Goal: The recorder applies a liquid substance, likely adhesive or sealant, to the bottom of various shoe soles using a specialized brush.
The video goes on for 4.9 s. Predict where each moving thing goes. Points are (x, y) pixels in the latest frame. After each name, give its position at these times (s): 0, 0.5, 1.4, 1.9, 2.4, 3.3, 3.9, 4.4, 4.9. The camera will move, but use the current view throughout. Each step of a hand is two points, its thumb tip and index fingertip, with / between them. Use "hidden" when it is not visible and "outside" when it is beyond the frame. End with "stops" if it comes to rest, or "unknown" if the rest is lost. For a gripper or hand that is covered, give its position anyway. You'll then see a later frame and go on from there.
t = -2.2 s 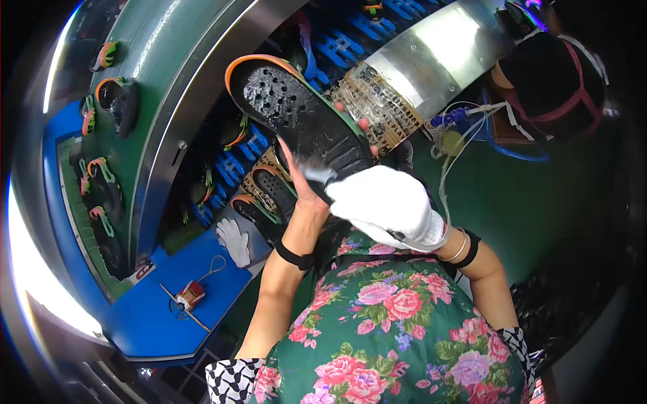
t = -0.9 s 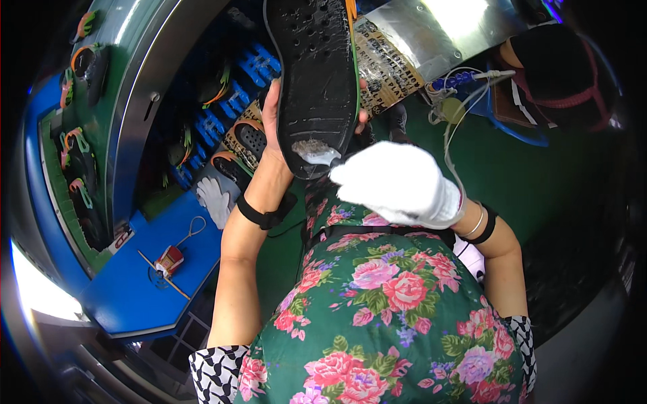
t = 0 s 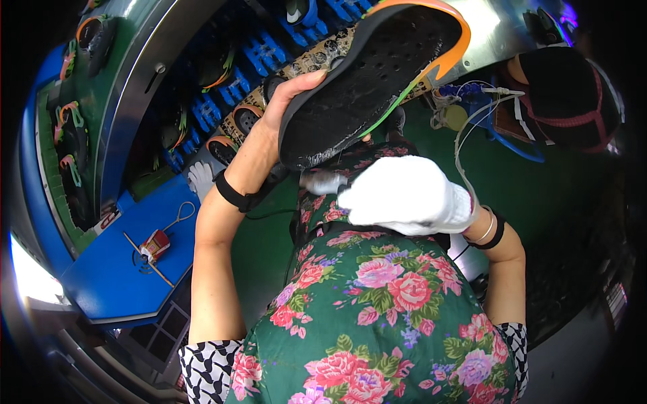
black sole with orange and green trim: (369, 83) (363, 79) (354, 81) (339, 66) (375, 131) (237, 153) (246, 162) (200, 166) (200, 166)
glue brush with feed tube: (342, 185) (344, 151) (402, 26) (372, 176) (385, 33) (395, 58) (369, 78) (422, 69) (464, 88)
left hand: (315, 71)/(360, 80) (299, 64)/(342, 71) (314, 66)/(377, 79) (295, 62)/(351, 64) (365, 102)/(388, 101) (216, 173)/(236, 145) (248, 202)/(272, 182) (268, 99)/(278, 110) unknown
right hand: (371, 215)/(353, 208) (372, 186)/(358, 175) (412, 68)/(399, 50) (385, 178)/(380, 168) (410, 59)/(403, 44) (419, 64)/(413, 47) (390, 81)/(381, 66) (441, 78)/(439, 68) (479, 108)/(490, 93)

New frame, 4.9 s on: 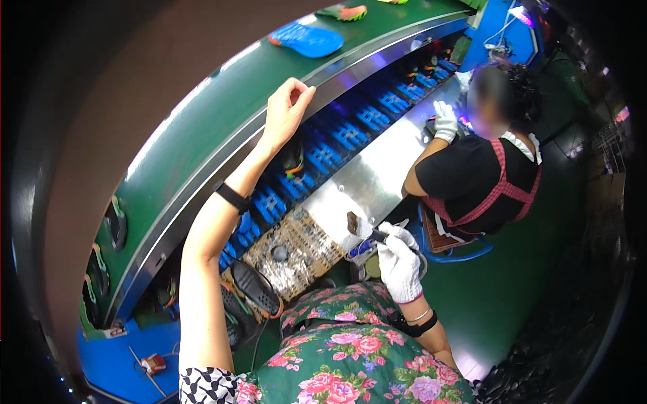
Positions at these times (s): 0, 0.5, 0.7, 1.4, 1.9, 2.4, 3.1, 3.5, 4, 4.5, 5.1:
glue brush with feed tube: (377, 235) (372, 233) (357, 226) (278, 229) (259, 253) (228, 225) (235, 237) (233, 255) (250, 253) (253, 279) (265, 277)
blue sole with orange trim: (306, 39) (296, 45) (259, 63) (228, 222) (241, 255) (244, 252) (260, 239) (254, 240) (250, 252) (237, 239) (232, 234)
left hand: (312, 92)/(307, 90) (303, 55)/(287, 51) (227, 86)/(226, 88) (241, 252)/(242, 232) (207, 262)/(247, 237) (215, 264)/(254, 237) (234, 262)/(276, 244) (228, 259)/(270, 243) (218, 259)/(261, 246) (203, 255)/(266, 239) (197, 250)/(254, 233)
right hand: (390, 242)/(392, 231) (383, 239)/(388, 231) (368, 235)/(371, 226) (305, 240)/(289, 236) (271, 267)/(268, 256) (250, 255)/(234, 243) (251, 273)/(234, 257) (252, 282)/(236, 272) (271, 276)/(257, 268) (273, 301)/(260, 292) (280, 300)/(267, 292)

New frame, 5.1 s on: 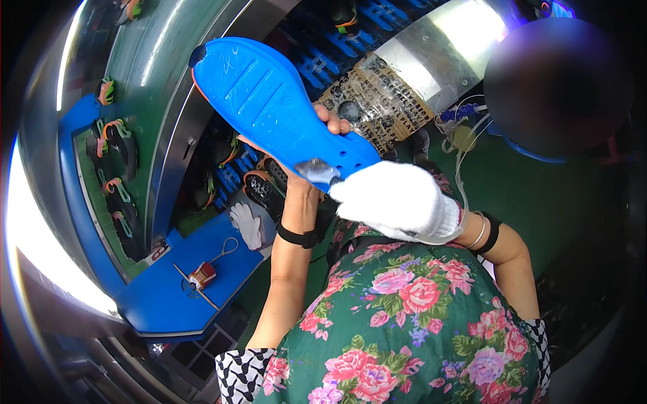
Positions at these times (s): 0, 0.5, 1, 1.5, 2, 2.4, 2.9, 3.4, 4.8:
glue brush with feed tube: (335, 181) (348, 204) (356, 186) (348, 194) (372, 171) (382, 122) (388, 142) (374, 111) (360, 112)
blue sole with orange trim: (280, 116) (284, 112) (314, 113) (343, 104) (345, 121) (356, 128) (359, 120) (358, 123) (325, 100)
left hand: (237, 146)/(314, 110) (231, 136)/(302, 95) (239, 105)/(334, 78) (278, 75)/(347, 81) (293, 98)/(359, 99) (333, 123)/(367, 117) (302, 132)/(358, 121) (323, 141)/(374, 124) (291, 119)/(365, 90)
right hand: (356, 212)/(339, 206) (373, 219)/(364, 213) (382, 216)/(367, 209) (374, 226)/(355, 219) (391, 178)/(389, 172) (403, 139)/(393, 128) (404, 175)/(395, 164) (403, 157)/(380, 143) (386, 157)/(373, 146)

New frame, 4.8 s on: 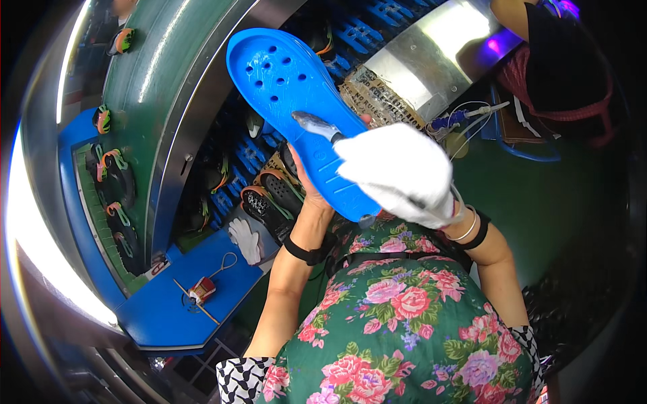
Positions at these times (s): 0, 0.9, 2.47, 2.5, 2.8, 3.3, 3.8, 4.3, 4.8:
glue brush with feed tube: (338, 138) (349, 205) (352, 200) (353, 201) (355, 206) (350, 215) (380, 68) (366, 71) (336, 228)
blue sole with orange trim: (308, 123) (312, 120) (340, 128) (342, 125) (344, 125) (334, 105) (348, 133) (342, 135) (322, 120)
left hand: (277, 143)/(347, 110) (268, 139)/(357, 101) (278, 124)/(348, 107) (283, 121)/(350, 108) (299, 119)/(353, 113) (290, 112)/(352, 102) (308, 141)/(372, 138) (302, 125)/(365, 125) (273, 114)/(326, 102)
right hand: (365, 180)/(351, 171) (378, 229)/(364, 222) (379, 228)/(369, 225) (378, 228)/(365, 225) (383, 233)/(368, 229) (371, 223)/(371, 218) (394, 104)/(376, 96) (389, 106)/(370, 98) (371, 251)/(348, 252)

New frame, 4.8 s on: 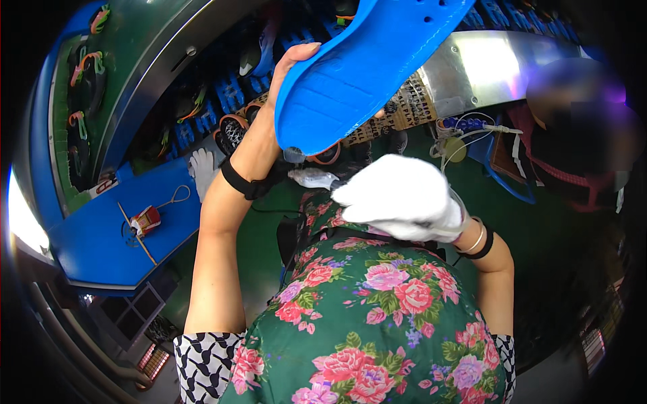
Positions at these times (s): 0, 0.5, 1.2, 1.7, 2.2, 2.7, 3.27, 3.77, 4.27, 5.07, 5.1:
glue brush with feed tube: (337, 185) (343, 152) (381, 135) (394, 136) (396, 128) (392, 120) (398, 124) (396, 59) (400, 78) (366, 111) (381, 101)
blue sole with orange trim: (366, 61) (352, 58) outside stops
black sole with orange and green trim: (304, 111) (304, 111) (304, 111) (304, 111) (304, 120) (315, 114) (358, 101) (373, 109) (366, 111) (366, 84) (370, 78)
left hand: (303, 37)/(368, 48) (293, 47)/(355, 54) (110, 53)/(153, 8) (120, 74)/(129, 57) (315, 125)/(284, 112) (311, 123)/(284, 112) (294, 107)/(355, 89) (296, 97)/(356, 72) (293, 111)/(358, 79) (301, 105)/(368, 90) (300, 106)/(366, 91)
right hand: (367, 223)/(347, 217) (370, 183)/(362, 175) (400, 141)/(395, 127) (412, 139)/(408, 126) (413, 131)/(406, 115) (408, 130)/(403, 114) (416, 146)/(424, 134) (409, 123)/(406, 91) (415, 138)/(412, 101) (386, 160)/(386, 130) (391, 155)/(397, 124)

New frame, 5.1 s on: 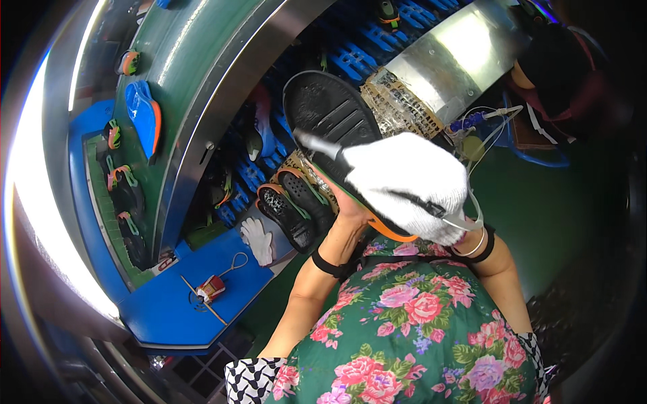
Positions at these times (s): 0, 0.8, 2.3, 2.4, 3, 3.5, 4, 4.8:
glue brush with feed tube: (342, 156) (353, 164) (372, 197) (377, 197) (380, 196) (391, 199) (390, 202) (387, 203)
black sole with orange and green trim: (336, 136) (335, 148) (319, 133) (315, 134) (311, 130) (317, 126) (322, 122) (328, 119)
left hand: (307, 170)/(348, 142) (297, 163)/(361, 141) (259, 162)/(333, 114) (256, 163)/(331, 115) (253, 164)/(331, 114) (258, 158)/(346, 125) (261, 154)/(352, 123) (265, 152)/(356, 113)
right hand: (370, 193)/(356, 170) (374, 208)/(360, 189) (394, 221)/(385, 214) (397, 216)/(391, 207) (400, 218)/(396, 209) (409, 214)/(406, 205) (411, 222)/(410, 216) (406, 234)/(398, 228)

